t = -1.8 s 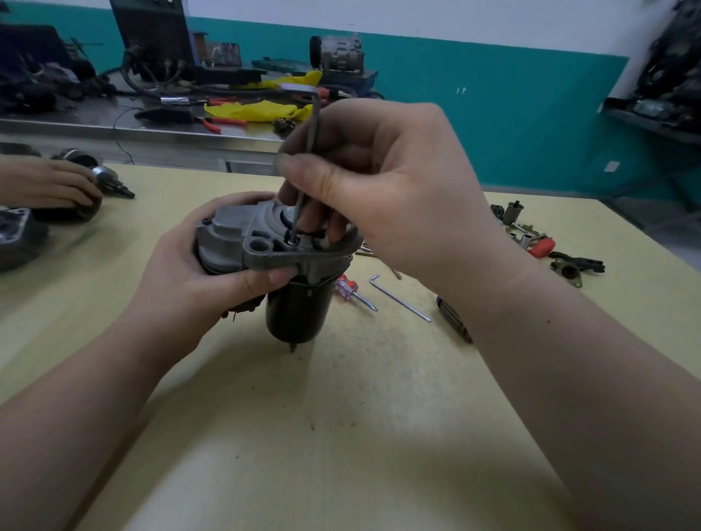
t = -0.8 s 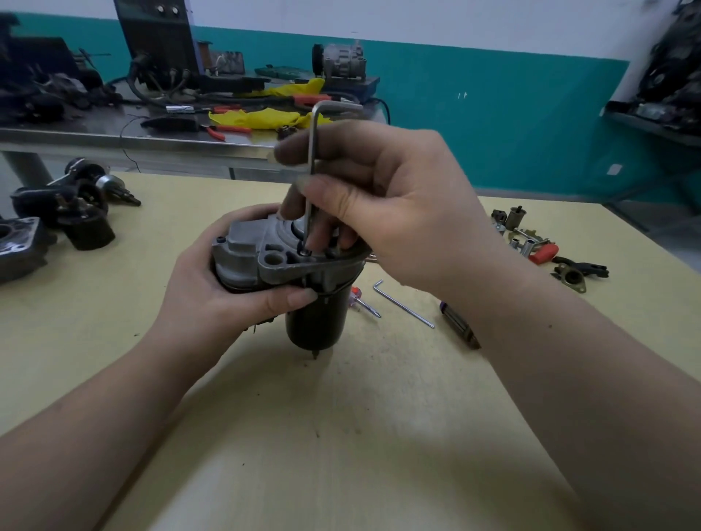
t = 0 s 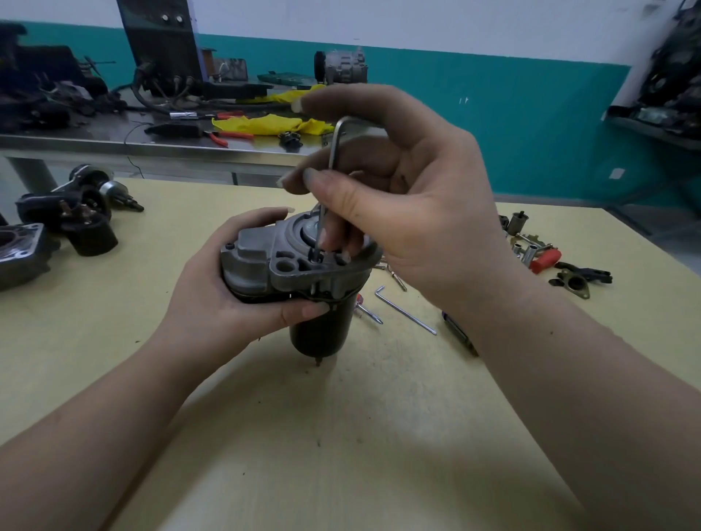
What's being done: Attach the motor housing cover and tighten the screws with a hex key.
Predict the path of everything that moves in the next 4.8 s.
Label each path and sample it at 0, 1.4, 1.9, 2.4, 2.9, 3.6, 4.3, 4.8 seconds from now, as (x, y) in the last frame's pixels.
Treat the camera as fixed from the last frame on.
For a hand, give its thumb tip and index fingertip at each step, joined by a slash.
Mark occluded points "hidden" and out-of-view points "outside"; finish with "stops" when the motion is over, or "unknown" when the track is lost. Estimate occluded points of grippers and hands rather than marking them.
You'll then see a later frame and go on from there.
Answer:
large L-shaped hex key: (330, 173) (323, 175) (322, 175) (311, 176) (335, 181) (335, 177) (345, 180) (336, 180)
left hand: (315, 316)/(286, 209) (323, 313)/(293, 215) (316, 306)/(291, 211) stops
right hand: (318, 181)/(314, 109) (308, 171)/(307, 176) (303, 199)/(312, 199) (294, 208)/(319, 104) (323, 171)/(330, 82) (315, 157)/(309, 82) (327, 113)/(307, 120) (330, 158)/(330, 80)

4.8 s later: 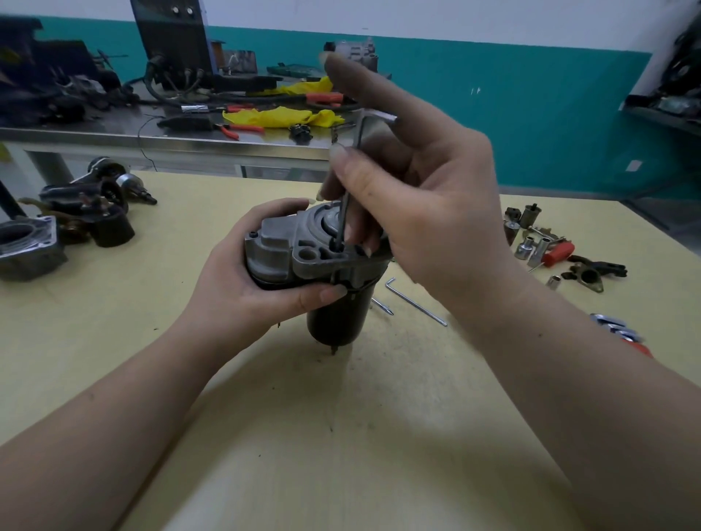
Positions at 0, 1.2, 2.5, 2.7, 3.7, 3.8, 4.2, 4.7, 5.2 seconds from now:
right hand: (346, 149)/(347, 70) (339, 138)/(330, 114) (346, 144)/(337, 80) (342, 151)/(323, 77) (318, 202)/(335, 195) (326, 197)/(330, 178) (324, 190)/(333, 187) (353, 141)/(320, 69) (352, 153)/(337, 108)

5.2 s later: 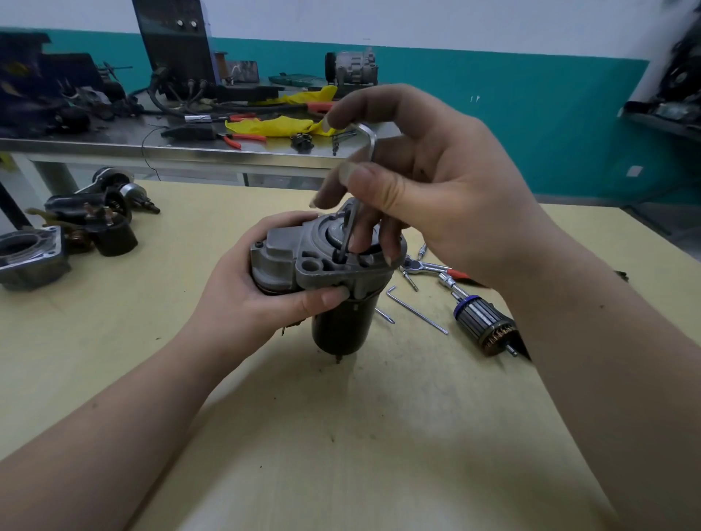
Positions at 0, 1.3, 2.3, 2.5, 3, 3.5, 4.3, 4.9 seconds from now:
starter motor with gray housing cover: (331, 275) (328, 275) (335, 276) (336, 276) (336, 275) (343, 272) stops
large L-shaped hex key: (361, 184) (348, 190) (378, 164) (362, 185) (380, 159) (386, 180) (387, 186) (378, 185)
left hand: (336, 294)/(315, 213) (337, 298)/(315, 215) (364, 310)/(329, 219) (363, 310)/(329, 217) (363, 312)/(329, 221) (382, 308)/(333, 216) (365, 313)/(336, 222) (365, 313)/(332, 217)
right hand: (352, 166)/(337, 123) (347, 165)/(332, 135) (374, 156)/(363, 127) (357, 146)/(346, 83) (367, 153)/(366, 100) (379, 152)/(374, 75) (370, 111)/(344, 155) (378, 150)/(375, 143)

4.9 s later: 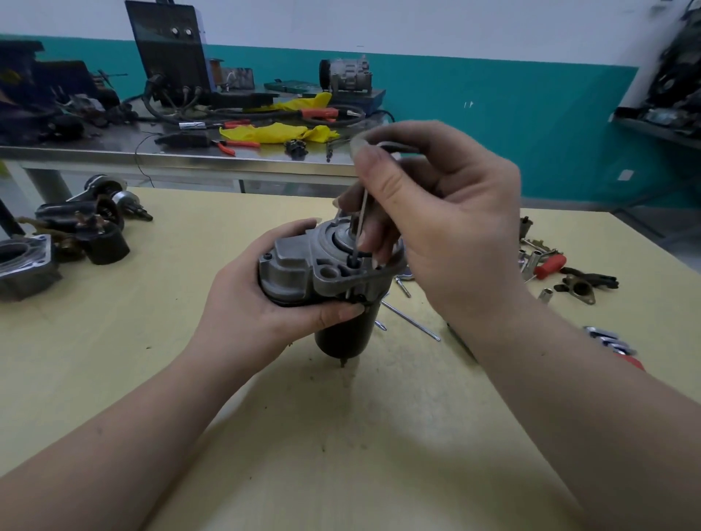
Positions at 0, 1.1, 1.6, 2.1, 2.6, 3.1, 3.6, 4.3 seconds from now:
right hand: (364, 160)/(360, 154) (345, 148)/(334, 138) (361, 169)/(352, 117) (369, 129)/(343, 128) (350, 175)/(365, 154) (363, 136)/(341, 144) (363, 150)/(363, 150) (361, 132)/(340, 149)

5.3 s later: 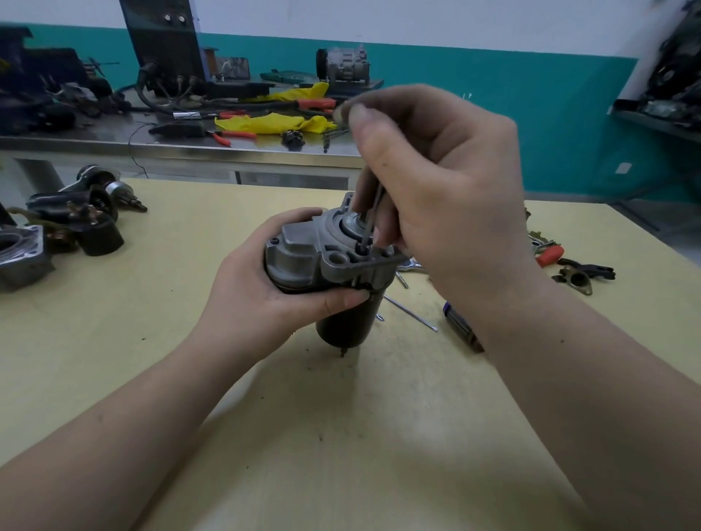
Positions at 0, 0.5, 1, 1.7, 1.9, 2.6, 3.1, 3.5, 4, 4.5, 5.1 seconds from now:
starter motor with gray housing cover: (338, 268) (339, 268) (338, 269) (336, 269) (336, 269) (340, 269) (343, 268) (339, 267) (300, 272) (319, 258) (331, 254)
large L-shaped hex key: (380, 188) (368, 182) (376, 196) (362, 181) (375, 181) (370, 179) (376, 172) (454, 123) (400, 237) (406, 222) (415, 220)
left hand: (364, 300)/(330, 212) (365, 317)/(326, 213) (359, 311)/(325, 214) (351, 312)/(323, 217) (351, 308)/(324, 217) (371, 291)/(327, 208) (355, 295)/(339, 198) (327, 284)/(327, 202) (255, 294)/(305, 230) (286, 271)/(317, 203) (361, 308)/(308, 190)
right hand: (371, 120)/(351, 126) (367, 160)/(370, 113) (354, 137)/(352, 151) (345, 180)/(355, 189) (361, 195)/(348, 191) (330, 195)/(372, 201) (343, 181)/(371, 192) (447, 125)/(430, 114) (362, 186)/(351, 223) (373, 219)/(360, 227) (375, 215)/(371, 228)

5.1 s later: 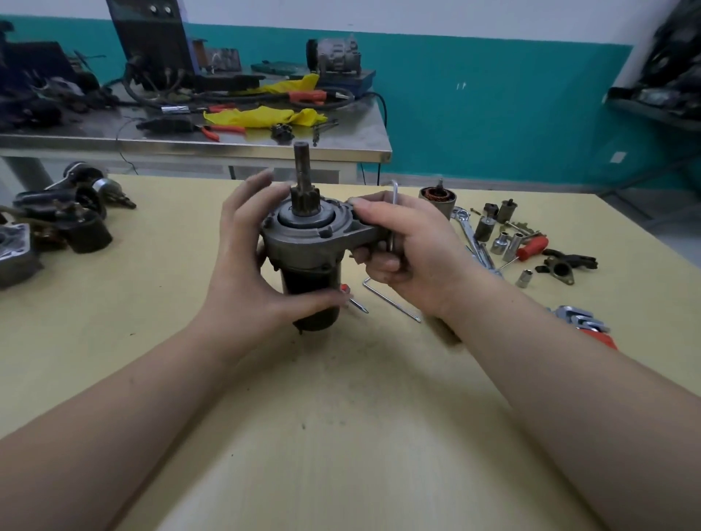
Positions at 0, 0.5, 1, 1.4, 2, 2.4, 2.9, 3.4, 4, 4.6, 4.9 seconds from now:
large L-shaped hex key: (393, 214) (394, 195) (395, 172) (395, 150) (346, 219) (352, 224) (386, 139) (354, 161) (340, 155) (330, 157) (314, 162)
hex socket screw: hidden hidden hidden (356, 183) (325, 224) (323, 225) (323, 224) (325, 233) (324, 231) (322, 230) (324, 236)
left hand: (342, 300)/(286, 185) (339, 287)/(323, 219) (342, 295)/(329, 229) (336, 274)/(322, 215) (331, 269)/(318, 211) (324, 258)/(316, 207) (326, 253)/(318, 208) (322, 262)/(316, 218) (321, 261)/(317, 219) (334, 272)/(322, 209) (337, 273)/(319, 203)
right hand: (354, 209)/(350, 222) (382, 258)/(388, 256) (391, 248)/(384, 232) (362, 173)/(361, 139) (333, 224)/(336, 224) (337, 222)/(331, 223) (357, 153)/(337, 140) (342, 160)/(342, 161) (330, 171)/(317, 167) (310, 175)/(314, 173) (302, 182)/(321, 106)

